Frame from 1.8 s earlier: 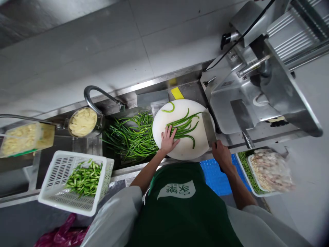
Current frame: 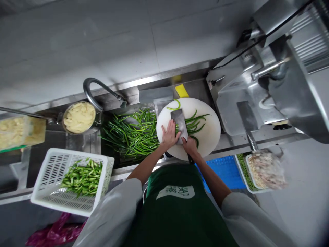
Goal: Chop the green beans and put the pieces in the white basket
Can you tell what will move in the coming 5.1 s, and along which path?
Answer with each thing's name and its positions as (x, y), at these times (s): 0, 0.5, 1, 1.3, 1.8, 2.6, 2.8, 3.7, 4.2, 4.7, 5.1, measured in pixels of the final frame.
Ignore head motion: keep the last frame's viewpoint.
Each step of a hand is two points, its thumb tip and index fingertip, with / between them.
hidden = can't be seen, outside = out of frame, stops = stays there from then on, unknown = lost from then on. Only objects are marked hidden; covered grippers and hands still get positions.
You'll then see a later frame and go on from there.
steel cleaver with black handle: (180, 128) (193, 129) (190, 130) (185, 127) (200, 126) (198, 128) (198, 128) (200, 128) (195, 129) (193, 128) (189, 125)
bunch of green beans: (189, 126) (185, 125) (186, 127) (188, 127) (186, 129) (185, 130) (184, 130) (182, 129) stops
left hand: (180, 132)/(175, 123) (186, 131)/(178, 120) (186, 131)/(179, 120) (185, 130)/(179, 120) (182, 133)/(176, 123) (183, 135)/(182, 124) (187, 134)/(184, 123) (176, 134)/(176, 130) (190, 130)/(185, 118) stops
right hand: (183, 138)/(186, 140) (196, 138)/(197, 142) (193, 139)/(195, 141) (188, 137)/(191, 140) (200, 135)/(201, 140) (201, 136)/(203, 141) (201, 137)/(203, 141) (201, 138)/(202, 143) (197, 139)/(198, 143) (194, 137)/(196, 140) (191, 137)/(193, 141)

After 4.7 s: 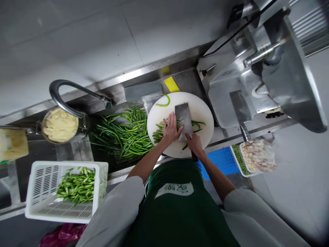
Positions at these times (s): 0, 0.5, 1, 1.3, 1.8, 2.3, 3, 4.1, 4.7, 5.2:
steel cleaver with black handle: (185, 123) (181, 121) (192, 120) (212, 121) (193, 121) (192, 121) (186, 116) (199, 123) (190, 116) (206, 116)
left hand: (182, 126)/(175, 114) (181, 125)/(174, 114) (177, 138)/(174, 127) (186, 129)/(183, 124) (187, 123)/(180, 113) (187, 123)/(180, 111) (186, 125)/(180, 114) (192, 124)/(186, 112) (191, 123)/(185, 112) (188, 132)/(185, 119)
right hand: (186, 133)/(188, 136) (183, 134)/(186, 137) (193, 132)/(194, 134) (211, 132)/(210, 136) (198, 130)/(200, 132) (195, 131)/(197, 134) (188, 128)/(190, 131) (203, 132)/(204, 136) (194, 128)/(196, 131) (209, 125)/(208, 130)

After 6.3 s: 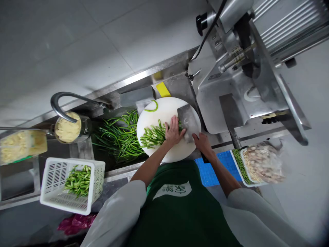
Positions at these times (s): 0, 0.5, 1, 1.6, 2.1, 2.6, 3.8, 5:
steel cleaver with black handle: (189, 125) (184, 117) (202, 120) (196, 122) (195, 121) (192, 118) (187, 129) (171, 143)
single curved green bean: (154, 109) (154, 109) (154, 109) (154, 109) (154, 109) (154, 109) (154, 109) (160, 141)
right hand: (194, 135)/(196, 138) (186, 129)/(189, 132) (204, 129)/(204, 135) (199, 131)/(199, 137) (197, 132)/(198, 137) (193, 128)/(196, 132) (196, 147)/(197, 149) (183, 159)/(184, 158)

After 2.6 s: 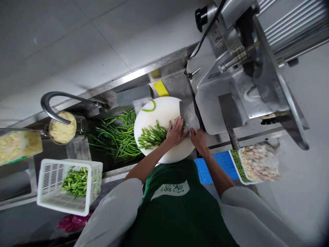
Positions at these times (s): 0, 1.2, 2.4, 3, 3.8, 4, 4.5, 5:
steel cleaver with black handle: (190, 118) (184, 130) (168, 144) (162, 140) (157, 141) (153, 139) (152, 142) (154, 144)
bunch of green beans: (158, 134) (163, 136) (152, 141) stops
single curved green bean: (152, 109) (152, 109) (157, 141) (158, 141) (150, 144) (151, 144) (150, 148) (150, 148)
left hand: (186, 132)/(183, 119) (154, 123)/(151, 116) (154, 142)/(155, 140) (157, 143)/(160, 141) (151, 146)/(153, 145) (151, 147)/(153, 145) (150, 152)/(153, 150) (147, 152)/(150, 150)
right hand: (191, 129)/(194, 132) (194, 148)/(194, 150) (180, 160)/(182, 159) (176, 154)/(178, 151) (171, 151)/(174, 149) (167, 149)/(170, 147) (166, 154)/(168, 152) (168, 156)/(171, 155)

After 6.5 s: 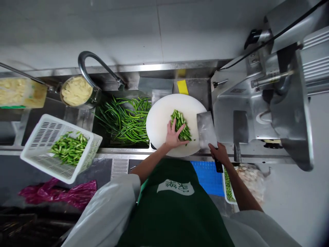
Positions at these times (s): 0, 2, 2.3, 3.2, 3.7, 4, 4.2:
steel cleaver with black handle: (207, 132) hidden (182, 149) (175, 121) (91, 130) (147, 122) (169, 133)
bunch of green beans: (180, 126) (68, 148) stops
left hand: (189, 142)/(184, 124) (104, 130)/(108, 129) (133, 115)/(137, 112) (182, 122)/(177, 112) (60, 132)/(50, 131) (124, 135)/(123, 127) (140, 141)/(143, 131)

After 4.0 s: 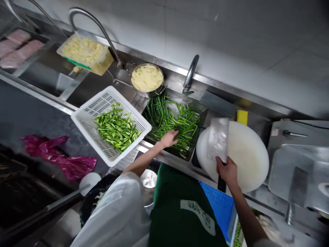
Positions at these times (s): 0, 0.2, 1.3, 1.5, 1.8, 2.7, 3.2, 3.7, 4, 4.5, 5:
steel cleaver with black handle: (219, 143) (241, 166) (236, 169) (241, 170) (263, 175) (267, 176) (258, 172) (265, 173) (268, 176) stops
handful of long green beans: hidden (173, 133) (188, 117) (200, 123) (230, 153) (233, 159) (230, 158) (226, 155) (230, 157) (228, 155) (232, 157)
left hand: (175, 140)/(175, 131) (178, 149)/(182, 140) (191, 119)/(190, 120) (203, 127)/(205, 123) (230, 158)/(236, 147) (253, 170)/(257, 159) (230, 166)/(237, 155) (228, 158)/(227, 155) (231, 164)/(234, 158) (231, 170)/(235, 166) (246, 151)/(239, 150)
right hand: (216, 157)/(219, 164) (232, 179)/(237, 190) (232, 182)/(234, 188) (239, 184)/(239, 188) (262, 192)/(259, 192) (270, 195)/(265, 194) (265, 195)/(259, 194) (269, 195)/(263, 195) stops

